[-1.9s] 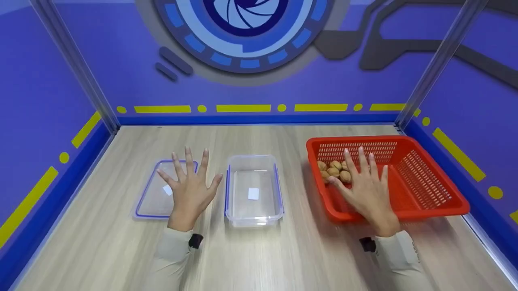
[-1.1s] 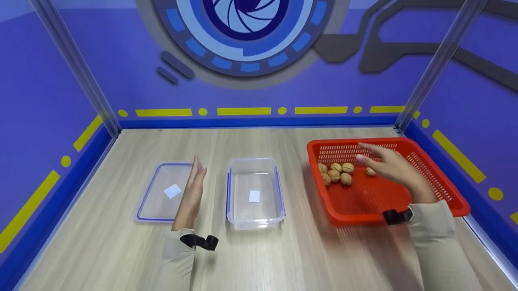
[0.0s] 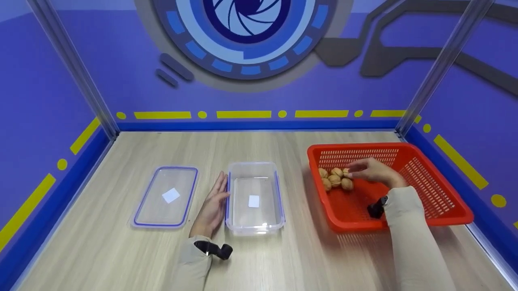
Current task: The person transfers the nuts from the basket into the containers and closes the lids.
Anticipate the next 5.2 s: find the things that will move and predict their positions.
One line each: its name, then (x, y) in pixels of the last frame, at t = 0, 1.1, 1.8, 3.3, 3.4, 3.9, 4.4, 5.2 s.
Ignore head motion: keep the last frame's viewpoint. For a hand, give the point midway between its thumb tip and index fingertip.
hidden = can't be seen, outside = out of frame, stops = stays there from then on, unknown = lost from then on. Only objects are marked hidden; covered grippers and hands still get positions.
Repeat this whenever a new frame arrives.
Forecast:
walnut: (347, 184) (345, 186) (345, 186) (308, 158) (303, 157) (275, 161) (255, 169) (241, 183)
right hand: (349, 175) (345, 189) (348, 189) (310, 162) (304, 162) (277, 165) (257, 172) (244, 185)

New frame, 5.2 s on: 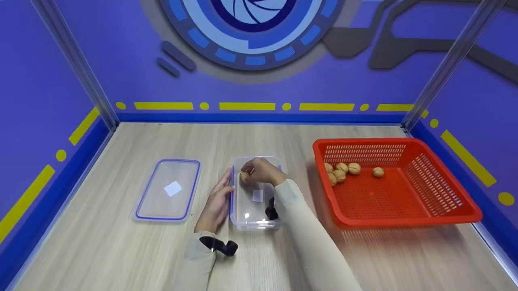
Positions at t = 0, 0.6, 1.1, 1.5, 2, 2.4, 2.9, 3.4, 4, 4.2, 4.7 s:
right hand: (248, 179) (249, 178) (254, 167) (269, 155) (296, 148) (317, 151) (333, 164) (334, 177) (332, 181) stops

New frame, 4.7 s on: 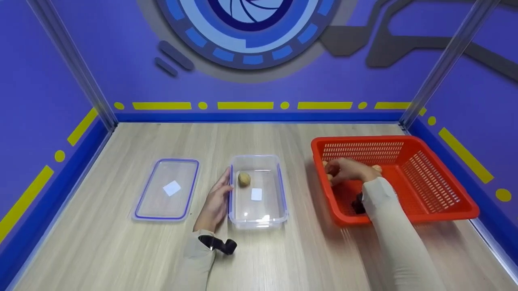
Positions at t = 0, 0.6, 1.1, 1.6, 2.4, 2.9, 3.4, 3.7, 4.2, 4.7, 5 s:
walnut: (330, 178) (332, 177) (335, 167) (325, 152) (287, 152) (268, 159) (257, 166) (256, 169) (255, 175) stops
right hand: (329, 182) (332, 181) (336, 171) (327, 155) (288, 156) (270, 162) (260, 169) (258, 172) (259, 178) stops

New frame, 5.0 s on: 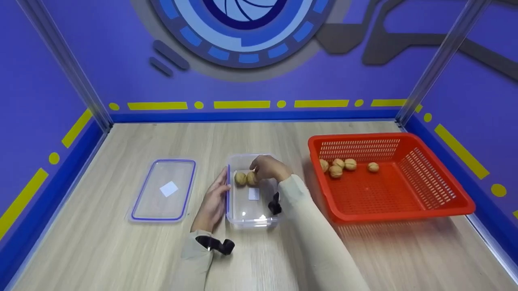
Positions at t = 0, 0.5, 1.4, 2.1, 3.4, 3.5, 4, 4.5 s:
right hand: (257, 177) (257, 174) (279, 155) (306, 147) (334, 170) (333, 171) (336, 175) (339, 177)

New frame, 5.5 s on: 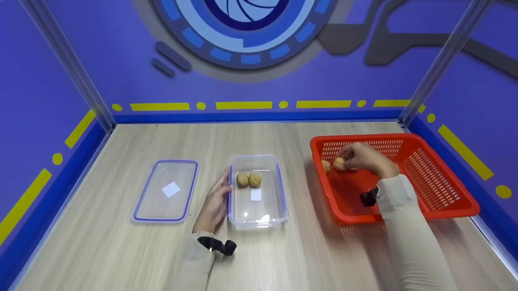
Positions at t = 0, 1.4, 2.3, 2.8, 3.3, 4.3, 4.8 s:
walnut: (340, 163) (290, 156) (265, 169) (263, 172) (263, 173) (264, 178) (266, 178)
right hand: (342, 165) (290, 161) (266, 173) (264, 174) (264, 175) (263, 179) (263, 170)

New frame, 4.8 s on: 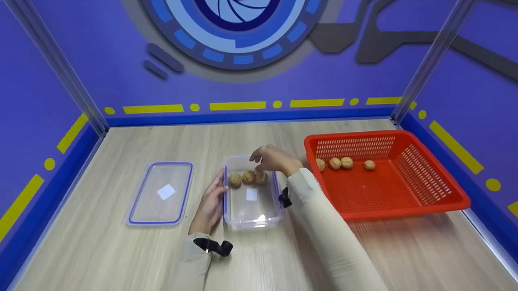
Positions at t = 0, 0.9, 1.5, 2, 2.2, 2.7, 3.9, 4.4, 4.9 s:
walnut: (320, 165) (320, 165) (320, 165) (320, 165) (320, 165) (320, 164) (322, 166) (327, 163) (325, 154)
right hand: (257, 169) (286, 153) (308, 152) (316, 153) (319, 157) (320, 166) (322, 170) (328, 166) (327, 157)

